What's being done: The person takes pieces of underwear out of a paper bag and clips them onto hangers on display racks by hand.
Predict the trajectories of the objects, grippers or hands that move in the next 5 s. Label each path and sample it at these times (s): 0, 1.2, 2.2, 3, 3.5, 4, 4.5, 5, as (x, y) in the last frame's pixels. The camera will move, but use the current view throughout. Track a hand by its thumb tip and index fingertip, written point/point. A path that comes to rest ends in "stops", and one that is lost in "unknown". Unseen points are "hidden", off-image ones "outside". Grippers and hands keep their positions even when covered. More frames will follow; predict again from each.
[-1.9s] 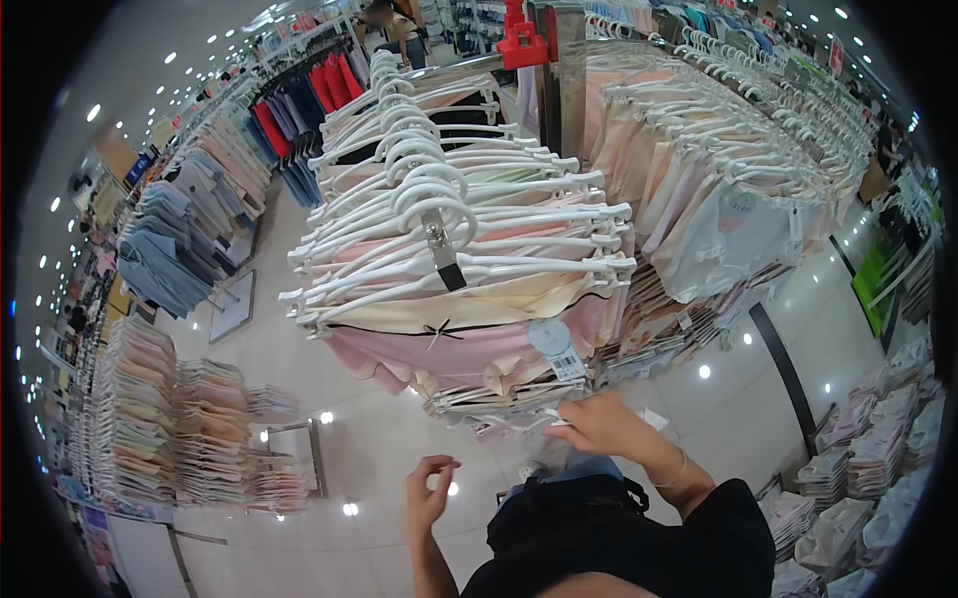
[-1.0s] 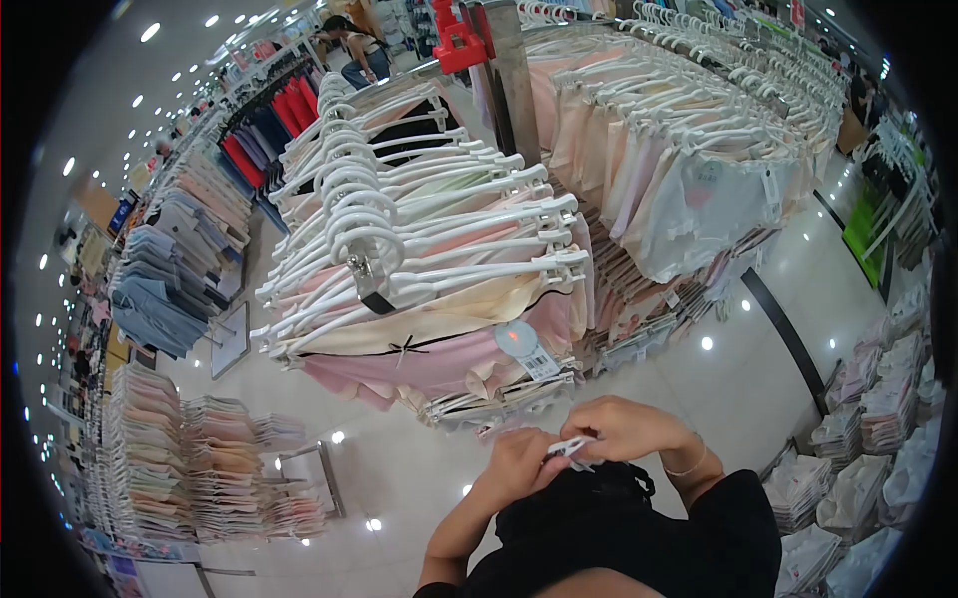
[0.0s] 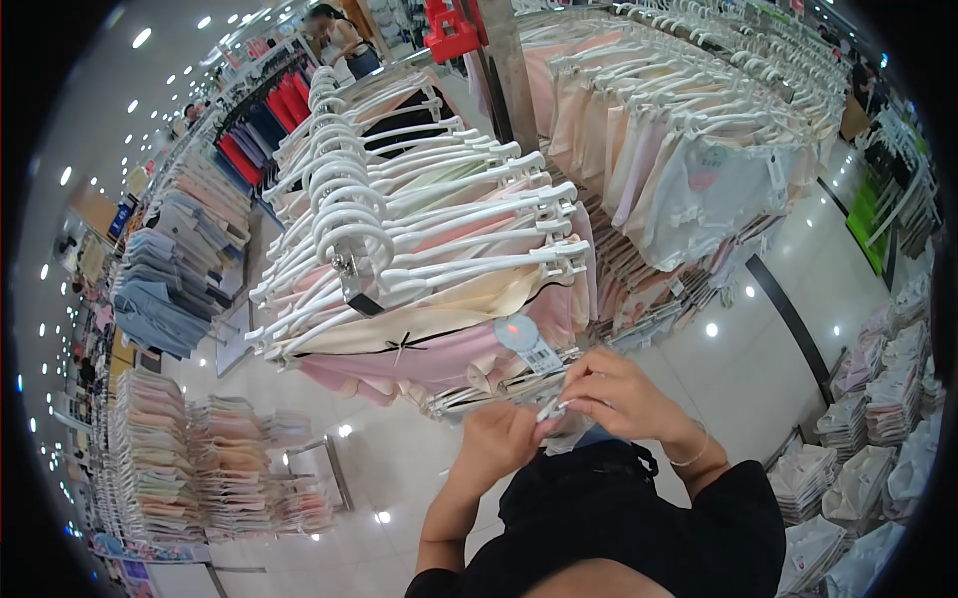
white plastic clip hanger: (546, 411) (538, 424) (482, 303) (466, 396) (431, 289) (414, 323) (389, 332) hidden
pale pink underwear on a white hanger: (560, 432) (553, 447) (547, 426) (429, 358) (456, 366) (460, 357) stops
left hand: (550, 419)/(531, 420) (547, 442)/(548, 412) (361, 340)/(351, 327) (384, 418)/(370, 399) (369, 335)/(362, 326) (341, 366)/(325, 355) (308, 390)/(292, 382) (632, 388)/(623, 383)
right hand: (575, 405)/(569, 396) (563, 428)/(574, 438) (647, 395)/(647, 407) (597, 254)/(587, 292) (565, 273)/(551, 297) (592, 326)/(594, 344) (628, 365)/(629, 380) (691, 420)/(696, 422)

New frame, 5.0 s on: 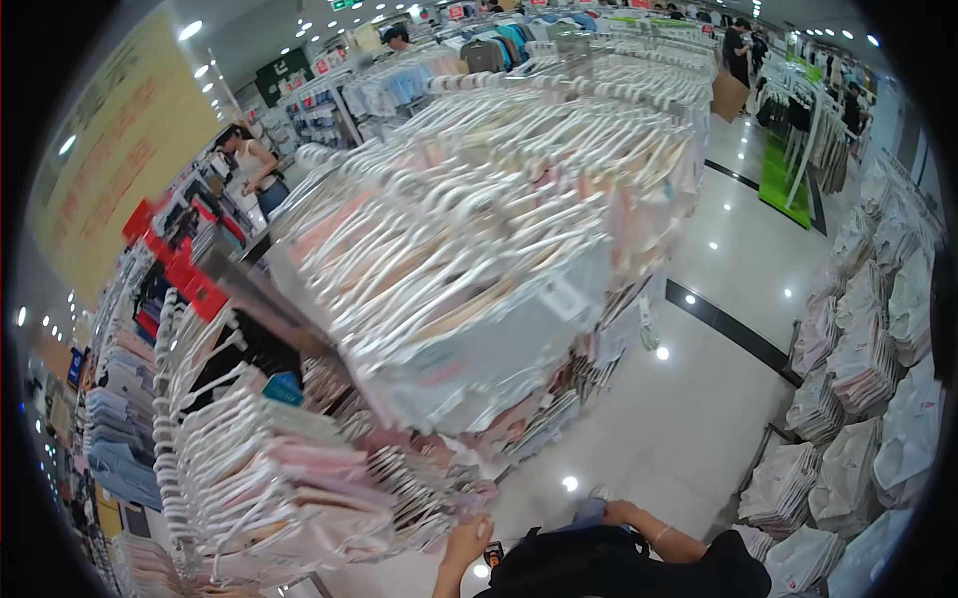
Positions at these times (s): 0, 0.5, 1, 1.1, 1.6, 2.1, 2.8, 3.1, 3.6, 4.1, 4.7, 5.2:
left hand: (491, 528)/(485, 523) (581, 497)/(571, 501) (606, 400)/(600, 401) (604, 402)/(596, 404) (598, 386)/(594, 397) (672, 335)/(667, 337) (749, 284)/(742, 294) (747, 253)/(742, 263) (750, 223)/(745, 231) (767, 200)/(762, 206) (780, 195)/(777, 203) (767, 167)/(765, 172)
right hand: (593, 519)/(605, 516) (654, 489)/(659, 492) (683, 426)/(686, 432) (687, 425)/(688, 432) (708, 410)/(705, 424) (772, 359)/(775, 365) (800, 303)/(798, 309) (801, 264)/(800, 270) (798, 229)/(798, 235) (803, 200)/(803, 205) (797, 195)/(796, 199) (786, 180)/(786, 183)

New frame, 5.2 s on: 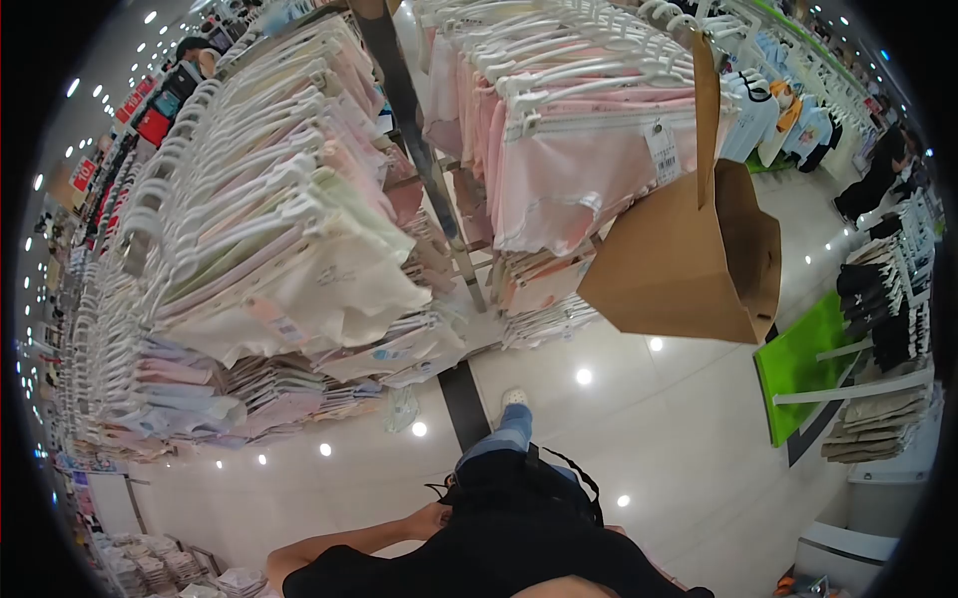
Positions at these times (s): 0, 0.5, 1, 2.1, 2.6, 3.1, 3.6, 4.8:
bunch of lavender and cream underwear: hidden hidden hidden (659, 260) (659, 260) hidden hidden (709, 410)
left hand: (461, 529)/(457, 525) (460, 473)/(461, 484) (549, 427)/(537, 432) (548, 441)/(533, 442) (585, 393)/(573, 382) (614, 414)/(602, 405) (621, 413)/(607, 401) (688, 402)/(690, 367)
right hand: (595, 536)/(594, 533) (628, 471)/(620, 479) (652, 391)/(644, 408) (693, 418)/(690, 419) (821, 236)/(821, 239) (655, 255)/(644, 242) (677, 254)/(665, 242) (761, 387)/(758, 373)

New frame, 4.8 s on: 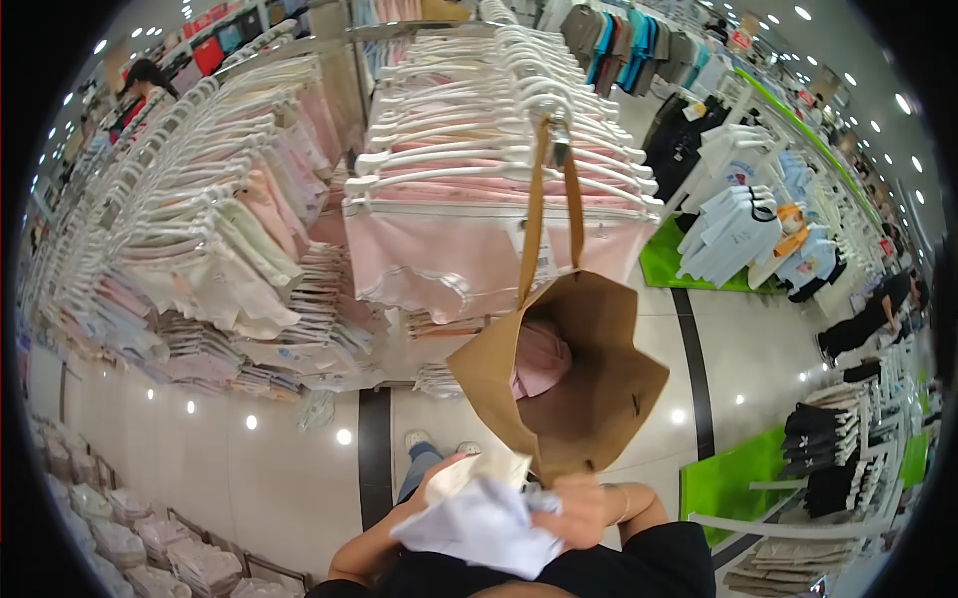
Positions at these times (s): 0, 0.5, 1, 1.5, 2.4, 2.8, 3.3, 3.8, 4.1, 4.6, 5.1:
bunch of lavender and cream underwear: (479, 519) (367, 499) (258, 538) (200, 579) (141, 511) (122, 495) (103, 469) (97, 428) (88, 396) (75, 389) (65, 394)
left hand: (468, 501)/(496, 471) (355, 507)/(349, 478) (243, 563)/(231, 542) outside/(184, 591) (137, 531)/(132, 520) (114, 510)/(108, 490) (100, 485)/(100, 477) (93, 455)/(98, 459) (81, 423)/(85, 430) (63, 397)/(67, 397) (63, 395)/(64, 397)
right hand: (536, 524)/(529, 509) (401, 534)/(393, 523) (240, 536)/(238, 526) (202, 582)/(208, 581) (126, 503)/(122, 479) (112, 482)/(113, 482) (90, 455)/(89, 452) (81, 396)/(86, 399) (76, 363)/(81, 369) (73, 362)/(77, 356) (63, 400)/(60, 389)

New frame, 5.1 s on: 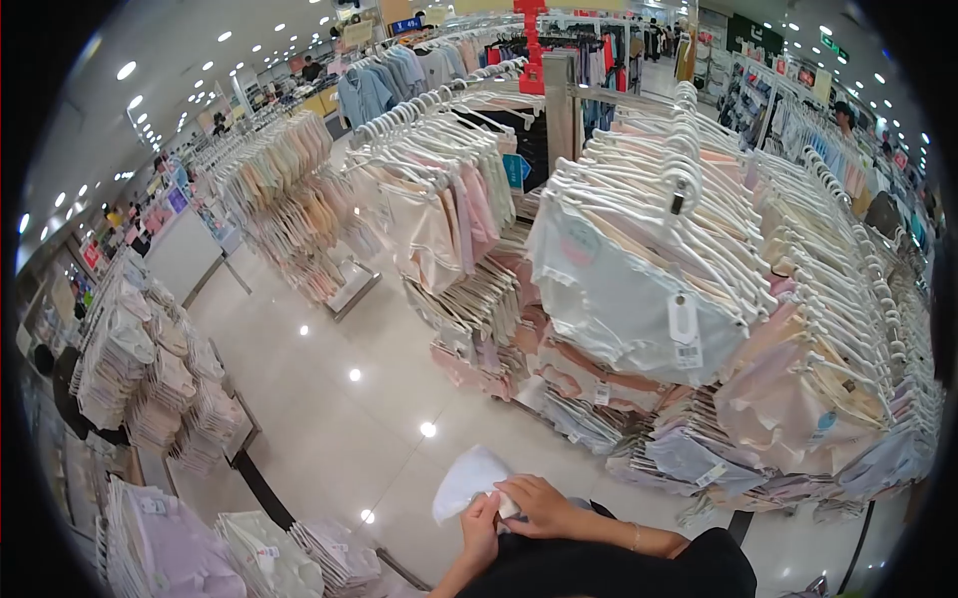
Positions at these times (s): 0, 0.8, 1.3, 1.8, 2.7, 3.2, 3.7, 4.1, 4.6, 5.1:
bunch of lavender and cream underwear: (473, 484) (453, 386) (462, 311) (432, 243) (376, 228) (378, 225) (368, 255) (374, 274) (378, 245) (372, 230)
left hand: (494, 497)/(504, 506) (439, 408)/(436, 404) (418, 338)/(414, 340) (356, 285)/(355, 284) (341, 244)/(341, 243) (354, 212)/(349, 215) (374, 247)/(378, 234) (385, 270)/(390, 276) (397, 241)/(401, 244) (398, 222)/(404, 221)
right hand: (511, 520)/(500, 489) (455, 355)/(454, 369) (495, 272)/(489, 289) (482, 207)/(481, 206) (389, 207)/(394, 186) (407, 221)/(410, 205) (370, 270)/(370, 256) (390, 256)/(400, 254) (405, 216)/(422, 205) (396, 213)/(407, 207)

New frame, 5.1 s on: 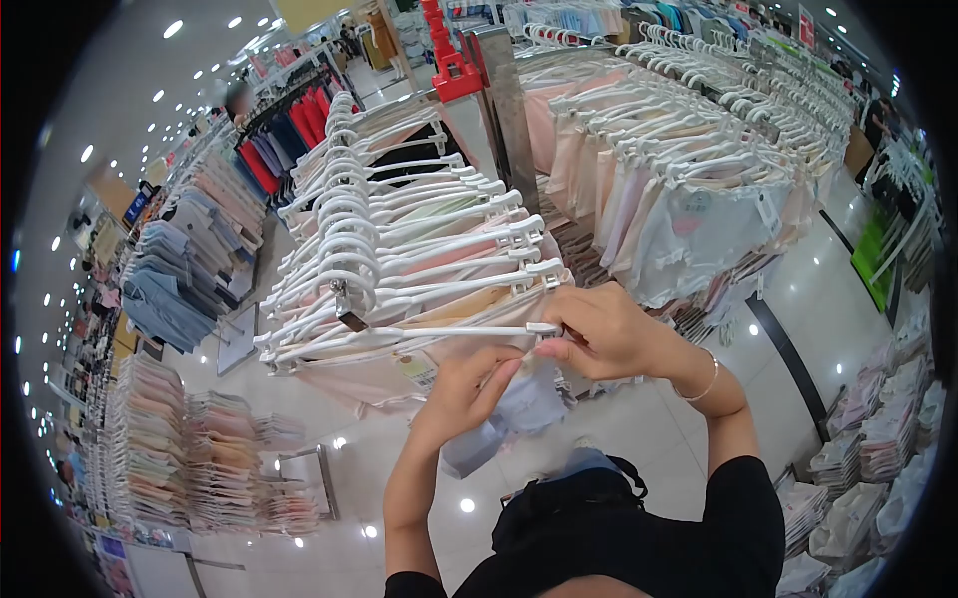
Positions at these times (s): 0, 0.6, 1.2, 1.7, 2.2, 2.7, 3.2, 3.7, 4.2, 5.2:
white plastic clip hanger: (401, 333) (399, 334) (397, 335) (400, 328) (399, 329) (399, 331) (401, 335) (397, 338) (398, 341) (383, 350)
bunch of lavender and cream underwear: (509, 414) (498, 416) (501, 417) (499, 419) (509, 407) (508, 399) (505, 408) (506, 416) (510, 416) (504, 440)
left hand: (514, 367)/(517, 358) (517, 372)/(522, 360) (520, 363)/(521, 352) (521, 361)/(523, 350) (520, 353)/(525, 343) (517, 347)/(521, 339) (524, 370)/(527, 356) (522, 375)/(525, 364) (523, 373)/(526, 359) (476, 468)/(481, 459)
right hand: (547, 354)/(559, 329) (539, 361)/(557, 339) (539, 362)/(556, 340) (540, 354)/(557, 333) (538, 354)/(564, 332) (539, 351)/(559, 329) (549, 357)/(567, 333) (544, 373)/(563, 348) (550, 377)/(566, 350) (529, 367)/(522, 342)

